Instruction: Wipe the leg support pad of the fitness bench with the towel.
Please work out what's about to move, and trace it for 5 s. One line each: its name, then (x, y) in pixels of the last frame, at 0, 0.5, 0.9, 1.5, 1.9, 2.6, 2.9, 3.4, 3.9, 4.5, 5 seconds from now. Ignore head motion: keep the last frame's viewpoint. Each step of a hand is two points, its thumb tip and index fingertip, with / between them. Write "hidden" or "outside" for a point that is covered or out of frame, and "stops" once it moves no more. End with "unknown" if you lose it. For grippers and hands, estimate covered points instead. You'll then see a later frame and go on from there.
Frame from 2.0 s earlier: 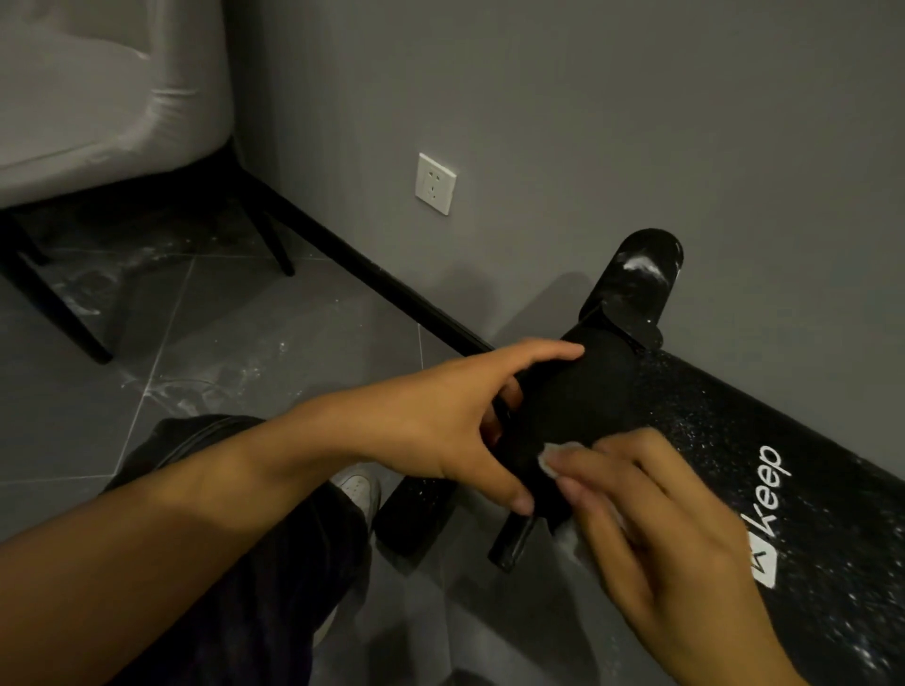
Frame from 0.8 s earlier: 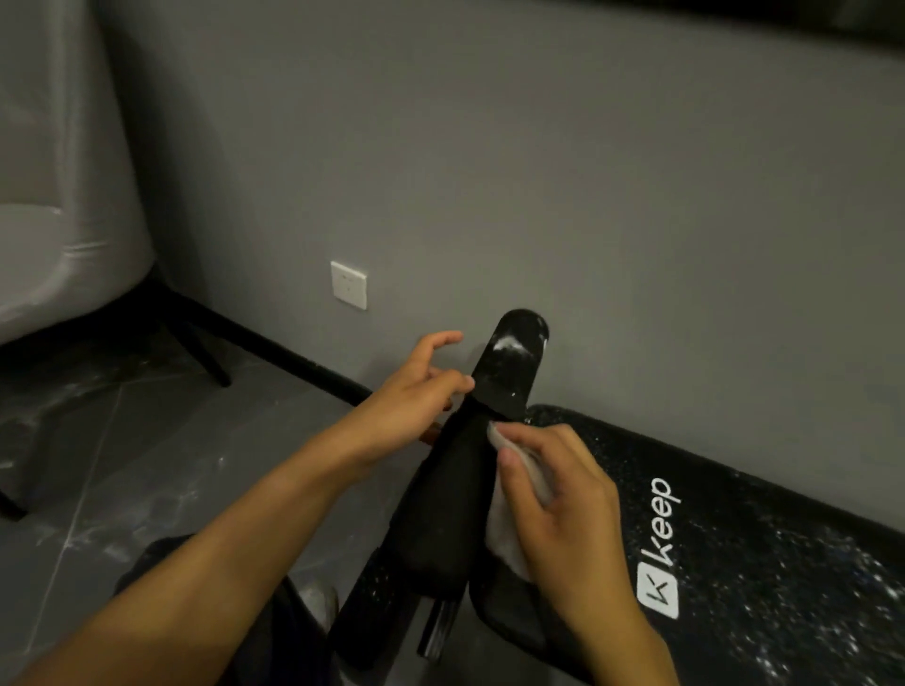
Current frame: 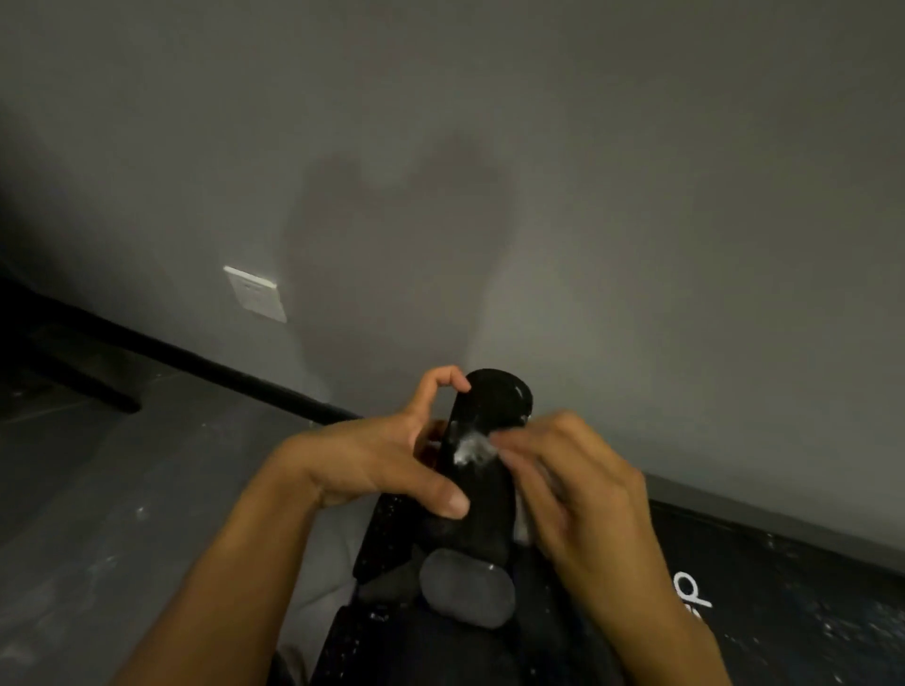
small grey-white towel: (520, 495) (519, 488) (528, 508) (492, 418) (517, 508) (509, 542) (523, 472) (518, 483) (517, 506) (520, 624) (517, 547)
left hand: (457, 512)/(481, 391) (457, 490)/(481, 373) (466, 494)/(509, 376) (463, 481)/(504, 371) (460, 451)/(502, 365) (472, 441)/(512, 373) (481, 390)/(513, 369) (496, 381)/(516, 388) (452, 484)/(485, 365) (462, 498)/(486, 370) (460, 519)/(474, 367)
right hand: (507, 457)/(491, 441) (507, 441)/(490, 427) (510, 446)/(494, 437) (506, 423)/(489, 417) (498, 445)/(484, 437) (491, 502)/(469, 497) (496, 397)/(486, 393) (501, 421)/(488, 414) (508, 457)/(489, 449) (499, 530)/(487, 524) (497, 483)/(485, 477)

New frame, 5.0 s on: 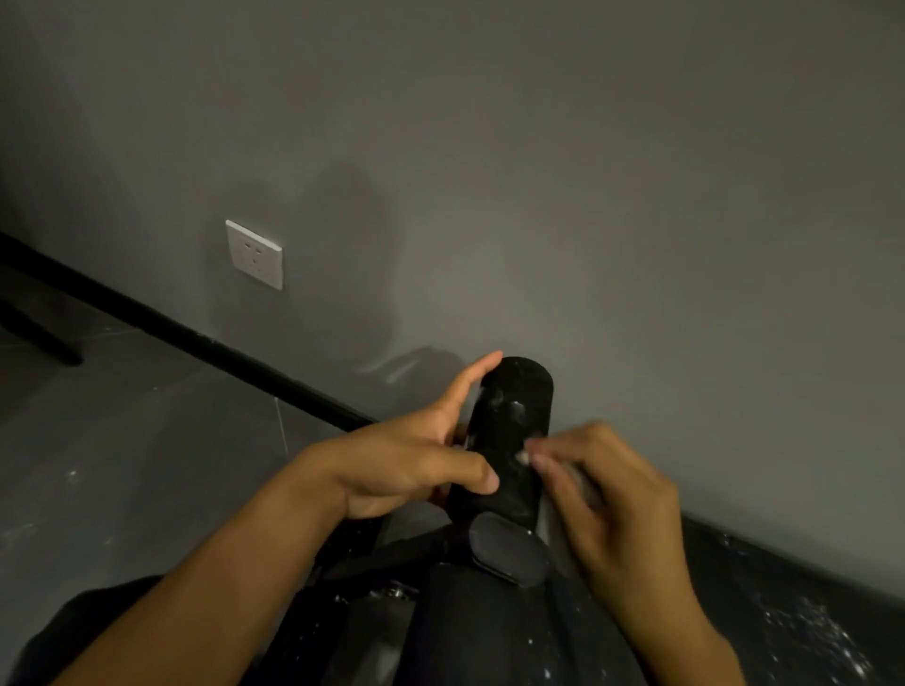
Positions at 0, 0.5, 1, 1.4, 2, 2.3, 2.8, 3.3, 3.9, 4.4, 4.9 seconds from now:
small grey-white towel: (552, 516) (556, 528) (554, 537) (558, 612) (549, 497) (548, 501) (552, 572) (555, 560) (551, 452) (553, 422) (550, 440)
left hand: (492, 489)/(511, 351) (499, 496)/(516, 350) (501, 496)/(519, 348) (500, 493)/(519, 349) (501, 492)/(523, 348) (504, 493)/(524, 347) (502, 495)/(524, 347) (505, 494)/(524, 347) (504, 495)/(526, 347) (525, 498)/(530, 345) (487, 514)/(522, 349)
right hand: (535, 457)/(523, 452) (541, 462)/(531, 463) (538, 472)/(520, 475) (549, 545)/(531, 575) (530, 430)/(519, 425) (534, 448)/(518, 448) (539, 492)/(522, 484) (535, 476)/(522, 476) (535, 386)/(528, 386) (549, 378)/(542, 377) (524, 364)/(516, 361)

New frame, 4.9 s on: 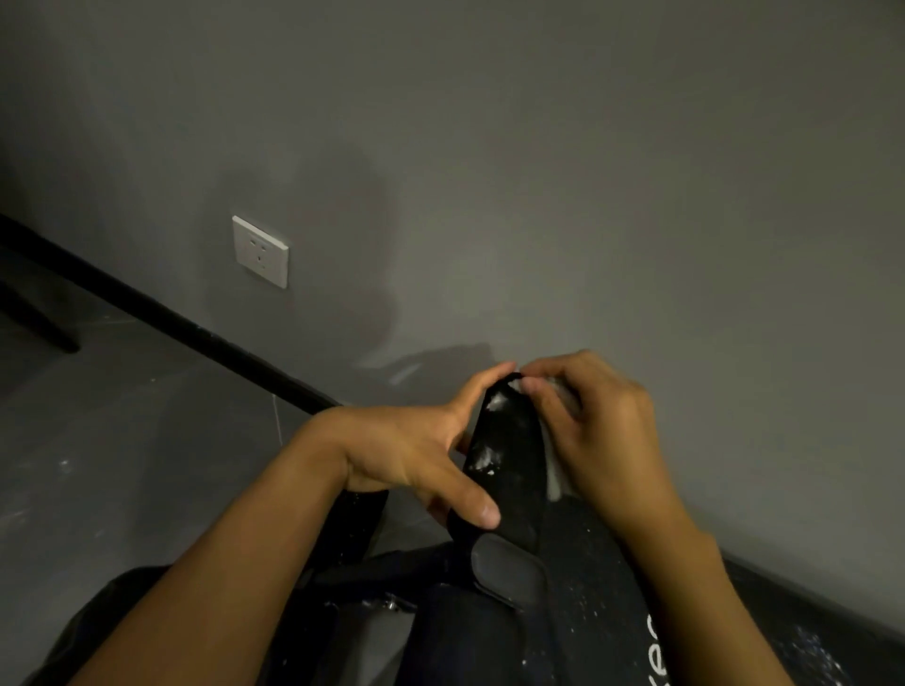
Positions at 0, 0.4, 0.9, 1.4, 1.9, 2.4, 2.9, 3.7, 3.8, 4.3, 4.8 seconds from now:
small grey-white towel: (553, 460) (558, 514) (550, 478) (554, 437) (554, 463) (555, 450) (555, 455) (558, 550) (546, 526) (556, 550) (593, 454)
left hand: (487, 533)/(528, 365) (524, 530)/(532, 362) (473, 516)/(516, 362) (515, 524)/(531, 367) (483, 524)/(537, 367) stops
right hand: (529, 381)/(522, 377) (527, 458)/(519, 456) (518, 419)/(510, 419) (534, 406)/(527, 409) (533, 394)/(524, 395) (540, 378)/(533, 380) (537, 378)/(530, 382) (519, 493)/(512, 499) (525, 459)/(516, 461) (519, 484)/(512, 482) (601, 409)/(595, 359)

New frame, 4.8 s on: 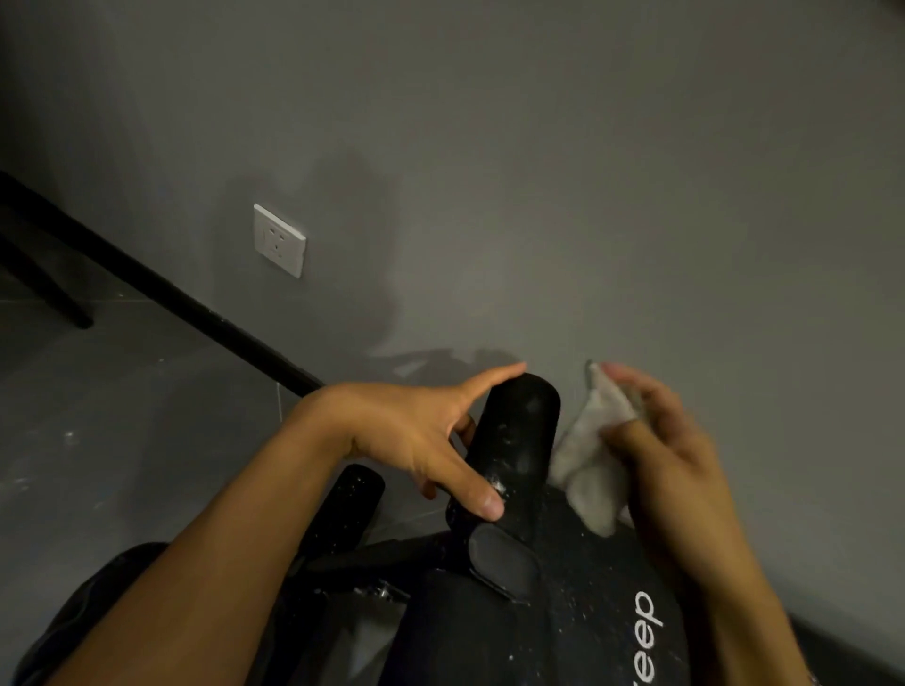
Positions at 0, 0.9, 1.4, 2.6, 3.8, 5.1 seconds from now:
small grey-white towel: (594, 455) (586, 458) (554, 464) (545, 450) (530, 393) (539, 523)
left hand: (488, 514)/(531, 364) (493, 514)/(535, 362) (495, 513)/(538, 364) (485, 517)/(535, 363) (472, 517)/(534, 372) (468, 516)/(527, 364)
right hand: (604, 413)/(601, 362) (557, 437)/(574, 433) (547, 480)/(531, 473) (535, 461)/(518, 431) (511, 386)/(499, 381) (515, 523)/(487, 501)

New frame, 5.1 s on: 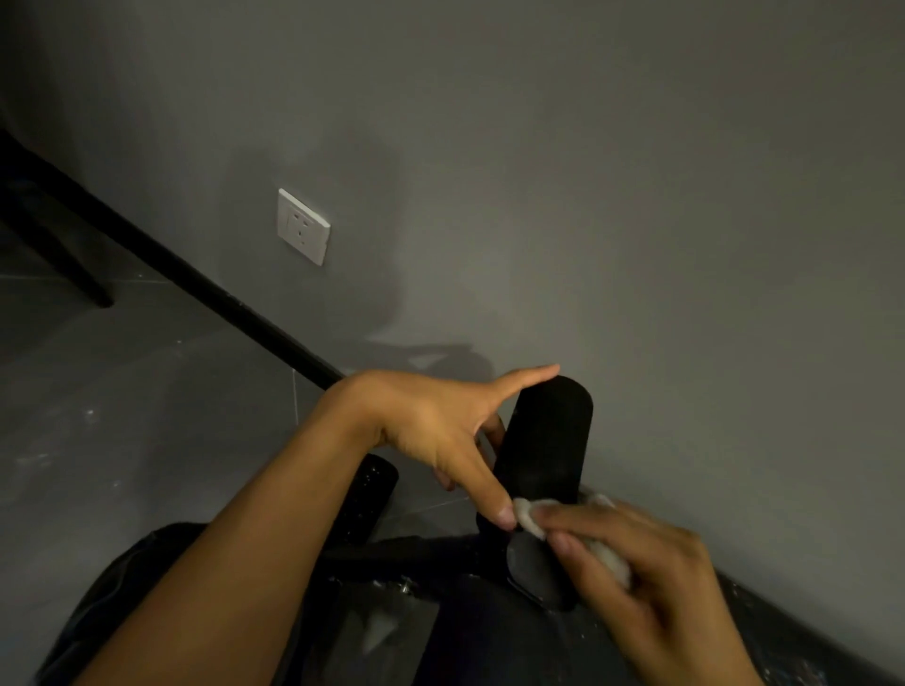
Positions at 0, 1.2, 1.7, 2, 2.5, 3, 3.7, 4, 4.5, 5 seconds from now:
small grey-white towel: (580, 535) (581, 501) (604, 516) (593, 529) (598, 552) (584, 470) (605, 498) (606, 478) (601, 457) (586, 382)
left hand: (501, 521)/(561, 367) (497, 521)/(567, 371) (529, 523)/(576, 379) (498, 519)/(578, 379) (507, 522)/(581, 373) (502, 519)/(573, 376) (558, 530)/(585, 367) (535, 522)/(572, 367) (523, 522)/(579, 373) (524, 515)/(576, 370)
right hand: (554, 534)/(525, 509) (556, 493)/(537, 473) (574, 502)/(563, 488) (553, 520)/(546, 497) (575, 549)/(553, 543) (552, 464)/(541, 459) (563, 486)/(560, 485) (575, 472)/(566, 459) (565, 454)/(557, 448) (563, 371)/(558, 369)

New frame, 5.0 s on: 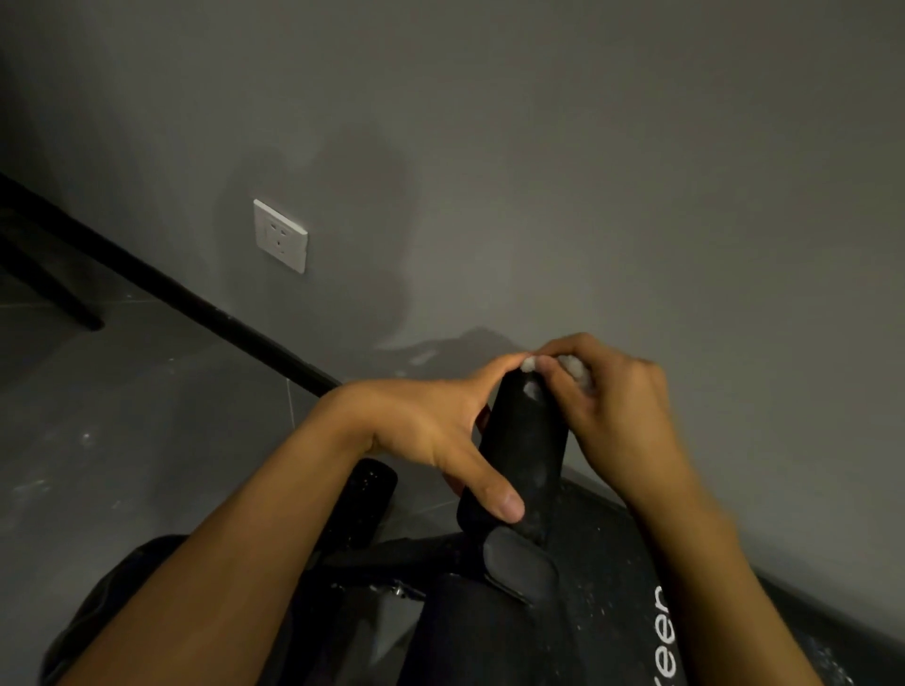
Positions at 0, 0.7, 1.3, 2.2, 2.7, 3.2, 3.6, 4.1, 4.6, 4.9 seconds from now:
small grey-white towel: (563, 372) (552, 456) (568, 502) (585, 577) (592, 550) (576, 516) (578, 548) (591, 416) (591, 412) (574, 506)
left hand: (505, 510)/(554, 360) (507, 507)/(524, 352) (510, 510)/(530, 350) (505, 517)/(538, 359) (515, 516)/(543, 359) (523, 505)/(551, 367) (482, 485)/(538, 375) (499, 480)/(540, 372) (500, 488)/(544, 377) (494, 497)/(557, 377)
right hand: (540, 362)/(535, 361) (529, 446)/(520, 443) (531, 491)/(520, 475) (557, 541)/(542, 541) (565, 525)/(544, 516) (549, 492)/(528, 488) (540, 531)/(526, 521) (568, 400)/(555, 399) (574, 391)/(561, 394) (538, 486)/(526, 476)

